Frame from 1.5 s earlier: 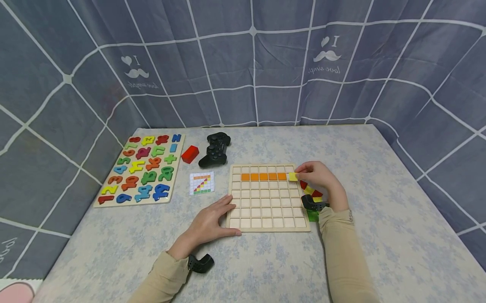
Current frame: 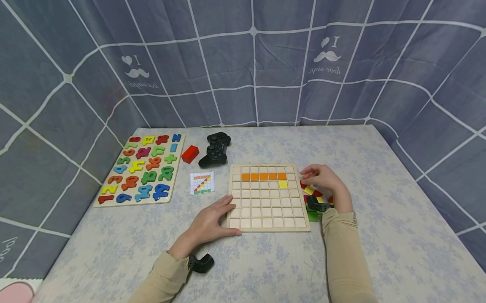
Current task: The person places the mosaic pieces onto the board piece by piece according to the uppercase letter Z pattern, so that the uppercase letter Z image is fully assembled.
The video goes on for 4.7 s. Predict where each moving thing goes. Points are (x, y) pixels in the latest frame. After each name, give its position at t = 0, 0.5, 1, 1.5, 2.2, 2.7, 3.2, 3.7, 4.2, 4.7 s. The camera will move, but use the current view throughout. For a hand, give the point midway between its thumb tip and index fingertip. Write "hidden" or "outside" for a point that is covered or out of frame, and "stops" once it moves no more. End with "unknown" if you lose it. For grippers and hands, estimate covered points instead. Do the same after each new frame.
red quarter-circle mosaic tile: (303, 185) (303, 185) (303, 182) (303, 182) (306, 176) (295, 176) (278, 180) (274, 185) stops
right hand: (300, 178) (300, 181) (301, 182) (300, 181) (300, 177) (295, 173) (279, 176) (273, 181) (281, 170) (301, 172)

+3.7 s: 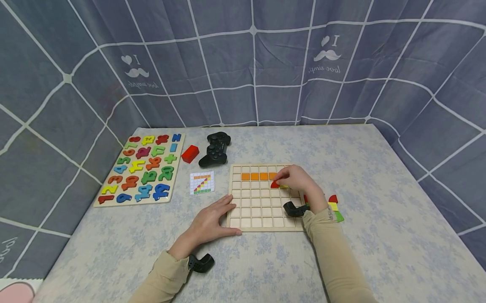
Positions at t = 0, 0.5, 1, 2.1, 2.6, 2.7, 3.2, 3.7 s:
yellow square mosaic tile: (310, 190) (310, 190) (310, 190) (310, 188) (310, 188) (309, 187) (308, 186) (283, 186)
right hand: (273, 181) (281, 170) (301, 171) (306, 188) (305, 188) (305, 187) (304, 187) (282, 184)

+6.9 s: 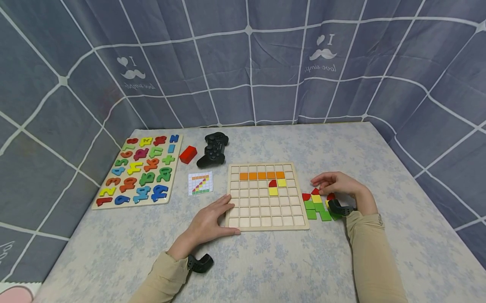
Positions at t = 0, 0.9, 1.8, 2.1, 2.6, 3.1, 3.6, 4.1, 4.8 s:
red quarter-circle mosaic tile: (315, 192) (315, 191) (313, 186) (306, 179) (267, 191) stops
right hand: (314, 188) (315, 190) (310, 189) (300, 182) (267, 188) (264, 190) (293, 178) (310, 186) (312, 197)

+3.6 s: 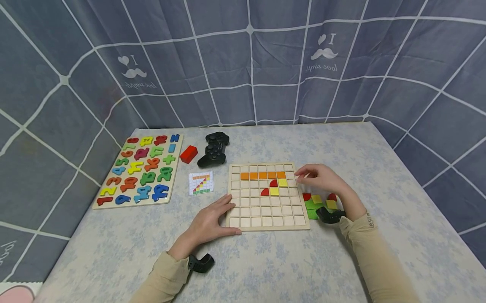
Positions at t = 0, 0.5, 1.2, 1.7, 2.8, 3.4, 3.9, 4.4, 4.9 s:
yellow square mosaic tile: (317, 199) (317, 199) (316, 198) (316, 198) (315, 197) (294, 197) (268, 197) (265, 201) (265, 201)
right hand: (294, 178) (311, 186) (313, 197) (314, 200) (315, 197) (293, 194) (266, 194) (269, 193) (302, 184)

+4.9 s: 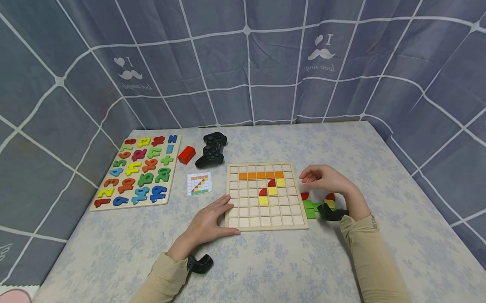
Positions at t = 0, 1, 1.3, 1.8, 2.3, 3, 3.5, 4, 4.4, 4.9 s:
red quarter-circle mosaic tile: (330, 196) (330, 196) (330, 196) (330, 197) (330, 196) (329, 193) (319, 186) (271, 193) (254, 199) (254, 201)
right hand: (300, 183) (329, 190) (331, 191) (331, 194) (329, 195) (328, 194) (318, 188) (272, 189) (253, 196) (260, 191)

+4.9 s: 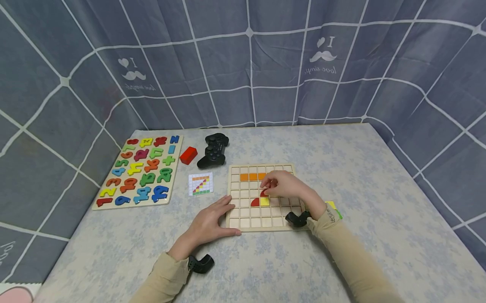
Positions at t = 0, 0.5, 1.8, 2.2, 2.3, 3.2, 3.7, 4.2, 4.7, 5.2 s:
yellow square mosaic tile: (331, 205) (331, 205) (328, 204) (328, 204) (328, 204) (325, 200) (281, 201) (255, 209) stops
right hand: (261, 191) (294, 182) (324, 201) (325, 203) (325, 203) (323, 202) (280, 200) (253, 207) (250, 213) (254, 210)

